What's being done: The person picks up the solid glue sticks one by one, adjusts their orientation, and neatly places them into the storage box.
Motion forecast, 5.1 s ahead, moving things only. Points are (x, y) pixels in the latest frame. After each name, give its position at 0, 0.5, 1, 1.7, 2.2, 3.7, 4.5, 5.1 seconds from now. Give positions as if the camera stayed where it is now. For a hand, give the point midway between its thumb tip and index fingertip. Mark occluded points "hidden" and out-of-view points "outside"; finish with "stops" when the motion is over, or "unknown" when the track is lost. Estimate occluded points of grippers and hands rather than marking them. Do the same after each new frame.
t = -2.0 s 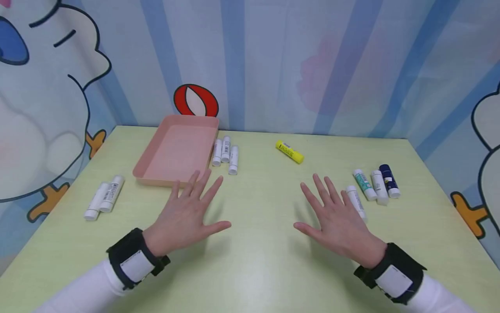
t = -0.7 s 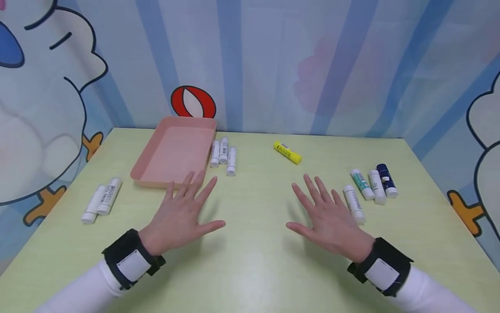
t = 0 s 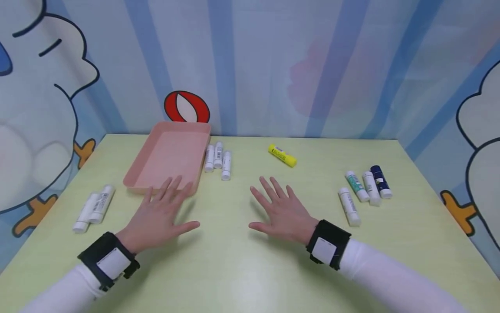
pink plastic tray: (170, 157) (170, 157) (170, 157) (170, 157) (168, 161) (171, 185) (197, 205) (218, 216)
left hand: (199, 199) (171, 193) (161, 188) (160, 190) (156, 194) (181, 226) (211, 245) (184, 213)
right hand: (250, 203) (223, 196) (193, 189) (180, 191) (191, 192) (220, 208) (252, 218) (274, 221)

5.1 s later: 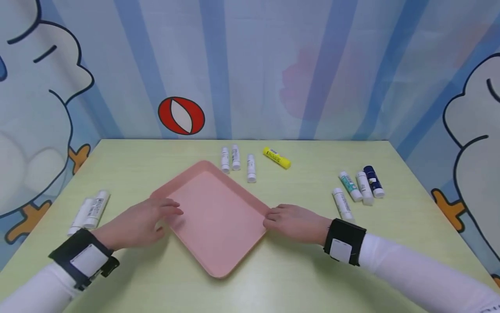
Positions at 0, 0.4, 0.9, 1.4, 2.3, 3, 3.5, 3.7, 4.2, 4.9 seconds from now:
pink plastic tray: (213, 217) (225, 219) (228, 220) (238, 220) (256, 222) (261, 224) stops
left hand: (180, 216) (181, 220) (183, 223) (195, 234) (218, 255) (225, 260) (228, 261) (230, 257) (213, 197) (208, 208)
right hand: (270, 222) (281, 222) (285, 219) (298, 198) (300, 207) (303, 204) stops

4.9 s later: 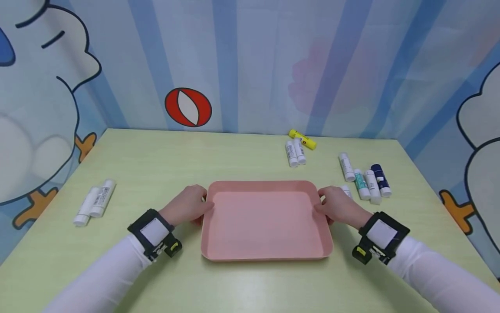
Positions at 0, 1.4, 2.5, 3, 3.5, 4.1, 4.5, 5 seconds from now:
white glue stick: (346, 191) (346, 191) (343, 203) (317, 185) (276, 195) (264, 205) (262, 206) (259, 181)
left hand: (213, 202) (211, 206) (211, 206) (216, 187) (248, 186) (257, 199) (254, 201) (246, 185)
right hand: (309, 200) (337, 181) (336, 197) (312, 183) (276, 190) (262, 202) (261, 202) (272, 168)

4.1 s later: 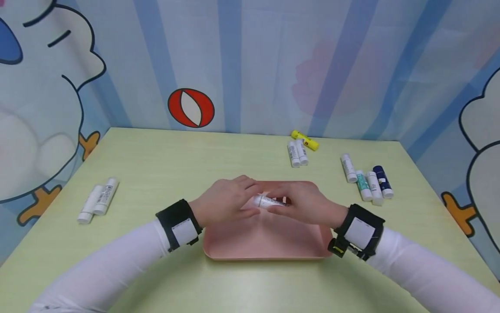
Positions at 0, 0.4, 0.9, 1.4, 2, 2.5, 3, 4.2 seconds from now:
white glue stick: (270, 203) (267, 203) (264, 178) (265, 175) (267, 175) (252, 188) (232, 209) (217, 217)
left hand: (260, 199) (256, 201) (249, 185) (253, 185) (237, 185) (212, 203) (215, 205) (215, 206)
right hand: (264, 202) (263, 202) (275, 168) (273, 167) (275, 165) (260, 172) (236, 190) (225, 194)

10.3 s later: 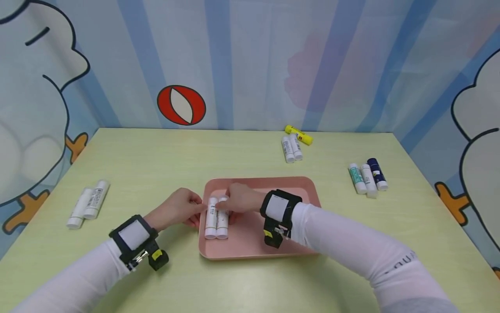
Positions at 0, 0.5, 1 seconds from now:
right hand: (223, 202) (236, 188) (288, 156)

